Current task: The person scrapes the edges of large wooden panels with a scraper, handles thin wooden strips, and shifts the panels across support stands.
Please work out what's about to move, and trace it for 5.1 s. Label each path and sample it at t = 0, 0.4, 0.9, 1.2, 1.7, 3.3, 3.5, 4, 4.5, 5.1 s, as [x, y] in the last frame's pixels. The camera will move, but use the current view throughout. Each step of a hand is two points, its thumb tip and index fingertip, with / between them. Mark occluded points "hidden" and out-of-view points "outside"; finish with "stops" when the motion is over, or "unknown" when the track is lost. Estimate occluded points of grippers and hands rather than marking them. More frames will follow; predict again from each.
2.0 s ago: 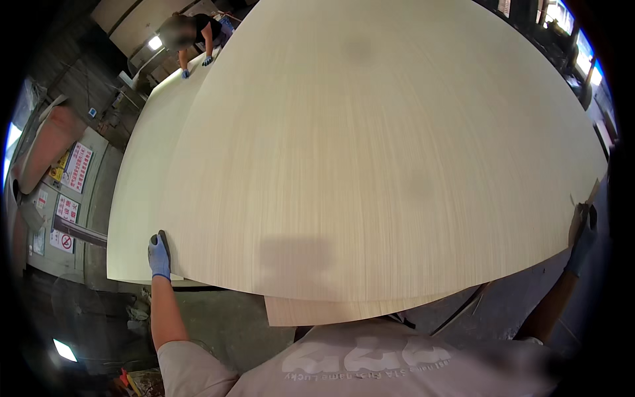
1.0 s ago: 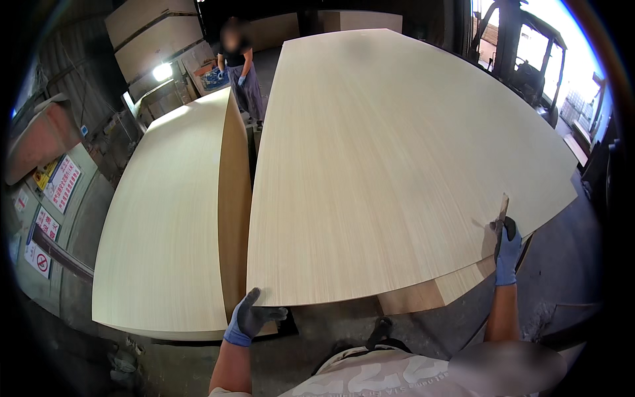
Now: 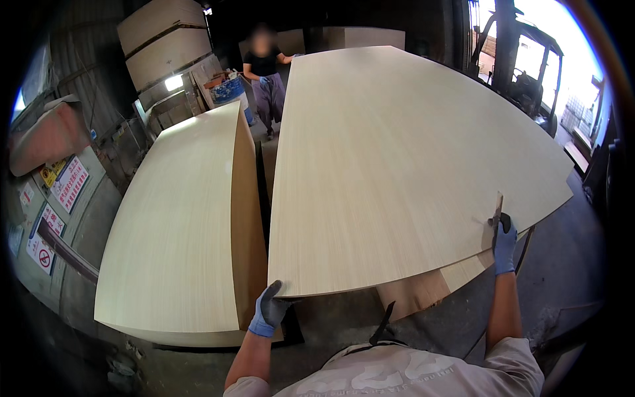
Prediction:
large light wood panel: [392, 159] [379, 172] [384, 176] [418, 163] [403, 164] [219, 213] [141, 224] [185, 244] [186, 248] [187, 255]
metal hand scraper: [498, 210] [519, 208] [479, 269] [566, 202] [554, 210] hidden [152, 233] [248, 307] [253, 275] [238, 267]
left hand: [277, 283]/[287, 276] [320, 331]/[329, 331] [210, 350]/[223, 349] [195, 317]/[194, 321] [192, 322]/[190, 330] [300, 307]/[307, 305] [286, 310]/[293, 306] [255, 342]/[261, 330] [268, 339]/[273, 328] [249, 342]/[255, 330]
right hand: [500, 220]/[498, 217] [519, 215]/[517, 214] [486, 278]/[483, 274] [567, 214]/[564, 210] [550, 219]/[548, 214] [51, 128]/[52, 107] [158, 244]/[158, 238] [255, 306]/[253, 303] [255, 282]/[256, 283] [240, 273]/[241, 272]

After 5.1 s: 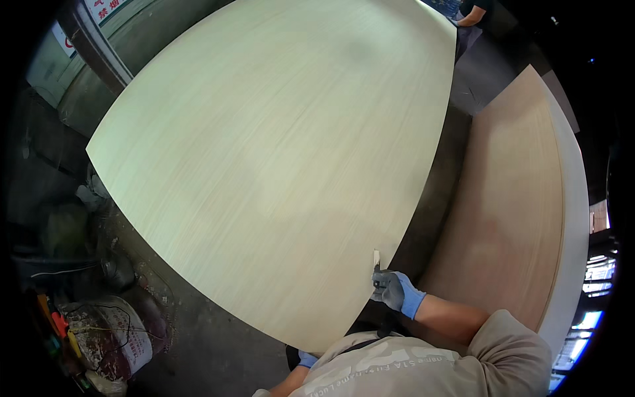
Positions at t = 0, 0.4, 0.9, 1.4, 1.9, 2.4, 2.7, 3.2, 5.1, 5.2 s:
large light wood panel: [298, 154] [295, 144] [303, 129] stops
large light wood panel: [573, 208] [573, 208] [573, 208] [573, 208] [573, 208] [573, 208] [573, 208] [573, 208] [547, 343] [546, 343]
metal hand scraper: [377, 265] [407, 255] [417, 121] [396, 52] [399, 56] [395, 49] [391, 76] [568, 287] outside outside
left hand: [295, 328]/[313, 317] [261, 315]/[274, 302] [254, 189]/[228, 186] [304, 107]/[279, 103] unknown
right hand: [374, 277]/[376, 277] [404, 268]/[403, 264] [420, 124]/[416, 124] [401, 56]/[399, 56] [405, 62]/[403, 58] [403, 54]/[399, 52] [402, 79]/[395, 76] [565, 297]/[566, 290] outside outside

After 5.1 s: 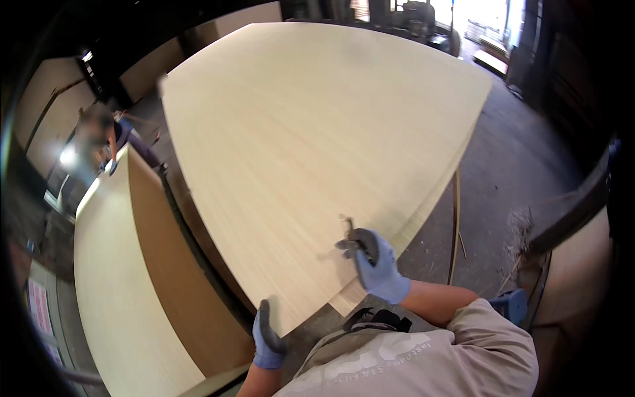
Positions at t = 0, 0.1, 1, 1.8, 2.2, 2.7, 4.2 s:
metal hand scraper: [350, 233] [319, 248] [346, 173] [380, 170] [400, 169] [340, 166] [345, 174]
bundle of thin wooden strips: [455, 226] [455, 226] [455, 226] [503, 211] [528, 178] [359, 96] [399, 55]
left hand: [266, 305]/[266, 293] [244, 309]/[254, 298] [369, 188]/[373, 194] [383, 187]/[388, 189] [394, 192]/[401, 192] [361, 174]/[369, 185] [365, 176]/[372, 185]
right hand: [357, 248]/[355, 234] [331, 265]/[329, 250] [443, 158]/[426, 151] [501, 214]/[498, 215] [517, 184]/[523, 175] [359, 96]/[360, 89] [385, 47]/[386, 52]

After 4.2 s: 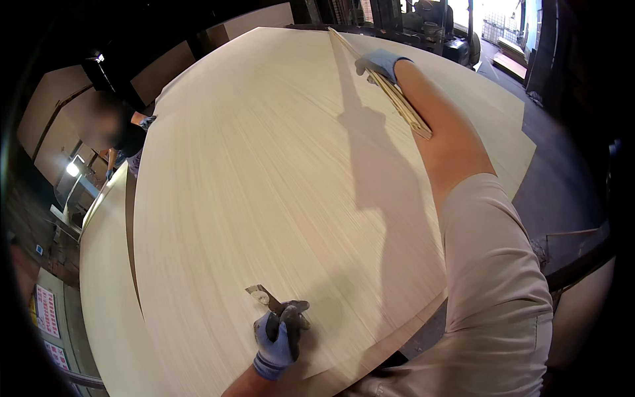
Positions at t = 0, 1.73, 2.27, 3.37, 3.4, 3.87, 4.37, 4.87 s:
large light wood panel: [283, 169] [283, 169] [283, 169] [296, 198] [298, 195] [300, 175] [294, 184] [277, 203]
metal hand scraper: [265, 299] [339, 341] [321, 283] [443, 192] [444, 190] [437, 196] [416, 274] [368, 323]
bundle of thin wooden strips: [382, 82] [415, 363] stops
left hand: [288, 306]/[304, 307] [341, 356]/[351, 342] unknown
right hand: [364, 70]/[368, 76] [370, 359]/[362, 339] [331, 308]/[327, 303] [446, 210]/[438, 204] [446, 211]/[438, 205] [441, 218]/[435, 211] [417, 297]/[410, 286] [359, 341]/[365, 331]

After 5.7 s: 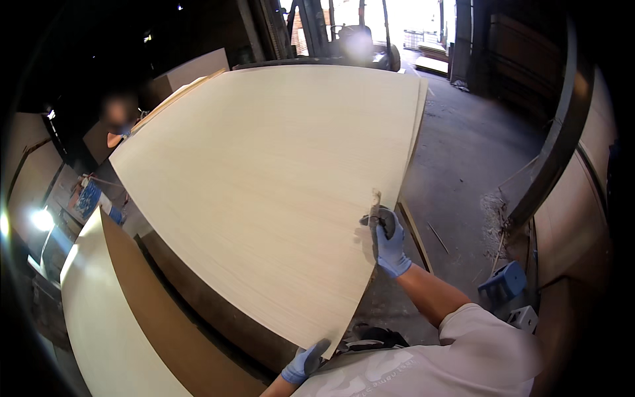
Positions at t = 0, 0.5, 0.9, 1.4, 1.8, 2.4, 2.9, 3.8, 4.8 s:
large light wood panel: [278, 174] [283, 164] [290, 160] [284, 164] [291, 159] [288, 158] [274, 160] [270, 172] [232, 196]
metal hand scraper: [376, 205] [369, 212] [386, 189] [406, 165] [409, 168] [408, 169] [411, 185] [412, 185] [354, 196]
left hand: [327, 341]/[333, 328] [321, 345]/[327, 335] [349, 339]/[354, 326] [389, 301]/[394, 300] [394, 297]/[401, 302] [394, 299]/[398, 299] [391, 300]/[394, 293] [399, 292]/[406, 288] [296, 384]/[306, 373]
right hand: [373, 226]/[374, 216] [373, 227]/[374, 218] [388, 205]/[387, 200] [407, 182]/[405, 176] [410, 188]/[406, 178] [409, 188]/[406, 179] [412, 197]/[407, 198] [421, 195]/[419, 200] [359, 210]/[355, 201]

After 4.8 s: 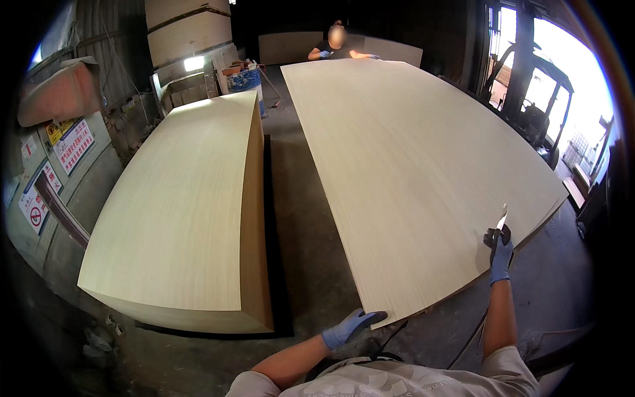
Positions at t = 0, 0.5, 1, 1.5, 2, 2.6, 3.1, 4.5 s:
large light wood panel: [412, 164] [414, 170] [417, 175] [417, 175] [413, 174] [415, 177] [413, 174] [384, 189]
metal hand scraper: [502, 219] [504, 221] [461, 230] [428, 255] [462, 249] [464, 249] [467, 244] [542, 234]
left hand: [379, 314]/[388, 313] [392, 315]/[397, 325] [335, 198]/[369, 197] [439, 175]/[444, 178] [366, 246]/[357, 234] [391, 315]/[395, 308] [394, 313]/[397, 310] [273, 321]/[274, 330]
right hand: [499, 230]/[499, 224] [503, 228]/[502, 226] [457, 243]/[450, 241] [439, 266]/[430, 264] [461, 260]/[459, 255] [466, 260]/[463, 251] [467, 253]/[466, 249] [539, 243]/[537, 238]

